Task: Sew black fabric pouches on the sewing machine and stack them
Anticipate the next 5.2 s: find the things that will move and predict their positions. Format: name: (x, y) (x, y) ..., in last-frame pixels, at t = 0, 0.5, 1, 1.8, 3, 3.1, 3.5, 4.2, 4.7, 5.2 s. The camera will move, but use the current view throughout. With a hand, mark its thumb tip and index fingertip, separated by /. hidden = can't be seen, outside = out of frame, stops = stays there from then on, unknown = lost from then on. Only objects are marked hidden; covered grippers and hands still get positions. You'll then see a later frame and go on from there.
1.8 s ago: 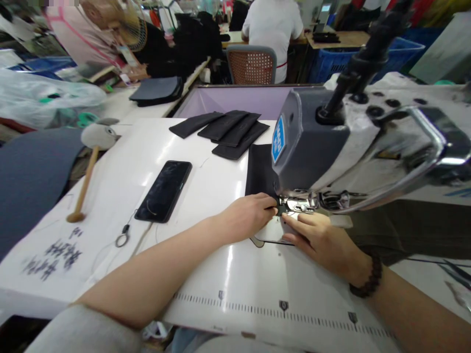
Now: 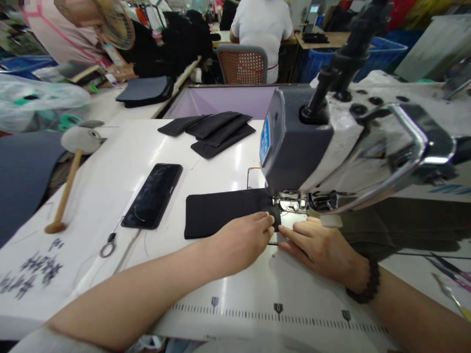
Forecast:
black fabric pouch: (232, 211) (231, 192) (230, 191) (252, 225) (256, 196) (256, 196) (256, 194) (255, 187) (254, 176) (253, 173)
left hand: (267, 241)/(271, 237) (267, 214)/(273, 212) (263, 214)/(272, 206) (229, 223)/(242, 209) (269, 224)/(270, 212) (269, 224)/(270, 212) (268, 221)/(270, 208) (272, 225)/(270, 225) (269, 213)/(270, 211) (268, 209)/(270, 207)
right hand: (283, 242)/(281, 235) (283, 232)/(278, 222) (282, 232)/(277, 220) (284, 233)/(279, 222) (285, 230)/(278, 221) (284, 230)/(278, 219) (284, 227)/(278, 218) (280, 236)/(278, 225) (280, 227)/(275, 213) (279, 227)/(275, 213)

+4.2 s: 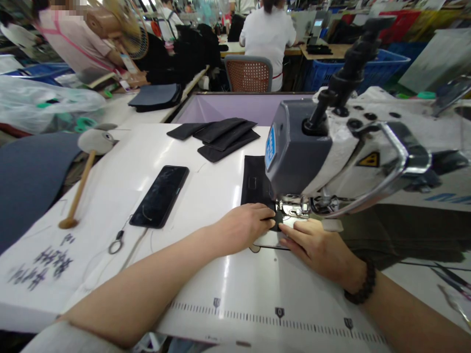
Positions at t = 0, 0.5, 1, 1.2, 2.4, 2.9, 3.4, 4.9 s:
black fabric pouch: (259, 190) (258, 180) (257, 177) (256, 177) (234, 228) (233, 228) (235, 229) (234, 221)
left hand: (275, 229)/(273, 228) (272, 217)/(273, 214) (271, 212)/(273, 211) (272, 211)/(272, 211) (280, 250)/(271, 226) (279, 249)/(271, 222) (279, 250)/(272, 225) (269, 251)/(267, 253)
right hand: (283, 239)/(280, 228) (282, 231)/(278, 217) stops

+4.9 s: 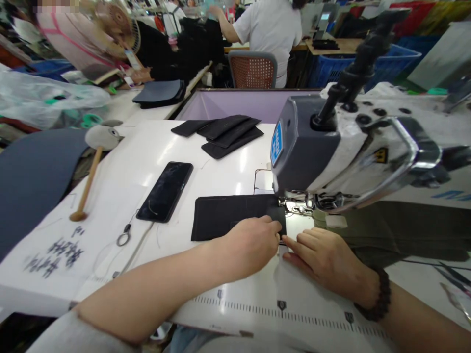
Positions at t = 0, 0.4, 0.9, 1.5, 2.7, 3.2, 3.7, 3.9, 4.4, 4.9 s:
black fabric pouch: (238, 216) (239, 205) (239, 191) (242, 187) (240, 155) stops
black fabric pouch with olive reverse side: (397, 225) (397, 225) (397, 225) (397, 225) (399, 225) (394, 225) (401, 244) (400, 309) (349, 345) outside
left hand: (271, 246)/(269, 249) (271, 231)/(273, 230) (273, 215)/(276, 212) (273, 214)/(278, 206) unknown
right hand: (287, 252)/(284, 243) (286, 238)/(284, 227) (286, 235)/(283, 220) (287, 236)/(284, 221) (385, 248)/(372, 239) (371, 237)/(360, 235) (463, 252)/(438, 243) outside/(367, 340) outside outside

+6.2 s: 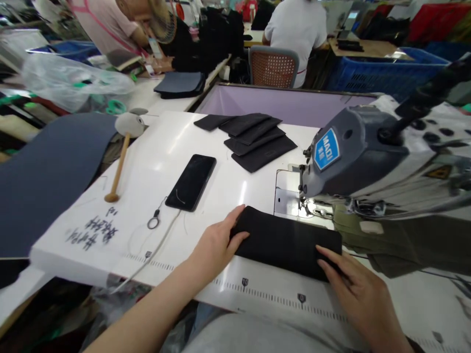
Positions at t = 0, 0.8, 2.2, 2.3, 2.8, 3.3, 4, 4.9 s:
left hand: (242, 232)/(244, 208) (236, 237)/(246, 228) (239, 232)/(242, 225) (239, 233)/(243, 223) (241, 231)/(243, 223) (241, 231)/(243, 222) (241, 230)/(241, 223) (271, 243)/(268, 237)
right hand: (324, 264)/(317, 249) (318, 258)/(315, 242) (318, 254)/(315, 239) (319, 253)/(314, 238) (319, 251)/(314, 235) (318, 250)/(313, 234) (323, 243)/(313, 231) (319, 245)/(301, 226)

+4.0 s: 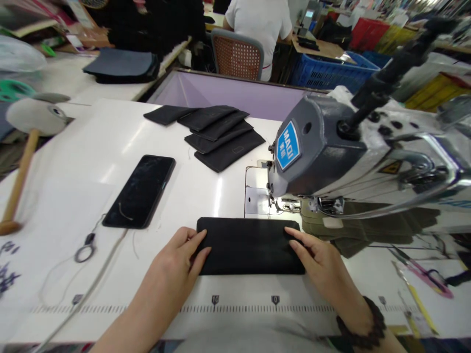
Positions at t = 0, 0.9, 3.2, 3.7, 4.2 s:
black fabric pouch with olive reverse side: (249, 245) (251, 246) (246, 213) (256, 201) (257, 200)
left hand: (207, 244)/(209, 233) (243, 250)/(240, 243) (262, 251)/(257, 231) (266, 233)/(265, 215) (261, 230)/(265, 210)
right hand: (293, 241)/(284, 229) (289, 244)/(272, 226) unknown

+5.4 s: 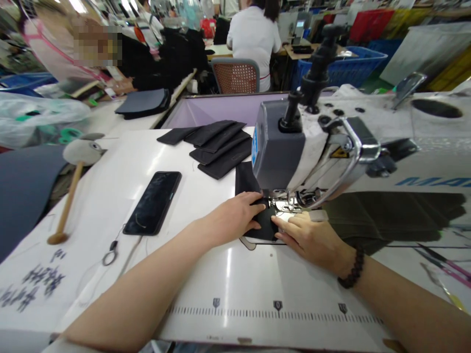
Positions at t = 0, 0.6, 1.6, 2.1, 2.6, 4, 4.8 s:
black fabric pouch with olive reverse side: (255, 199) (253, 200) (249, 182) (248, 179) (230, 227) (229, 210) (228, 193)
left hand: (258, 226)/(265, 208) (264, 235)/(266, 236) (264, 211)/(265, 210) (265, 209)/(265, 208) (266, 231)/(260, 226) (265, 235)/(270, 226) (263, 214)/(268, 212)
right hand: (279, 232)/(274, 221) (279, 249)/(277, 238) (276, 228)/(273, 215) (276, 228)/(273, 216) (281, 228)/(278, 221) (277, 237)/(274, 225) (277, 229)/(273, 215)

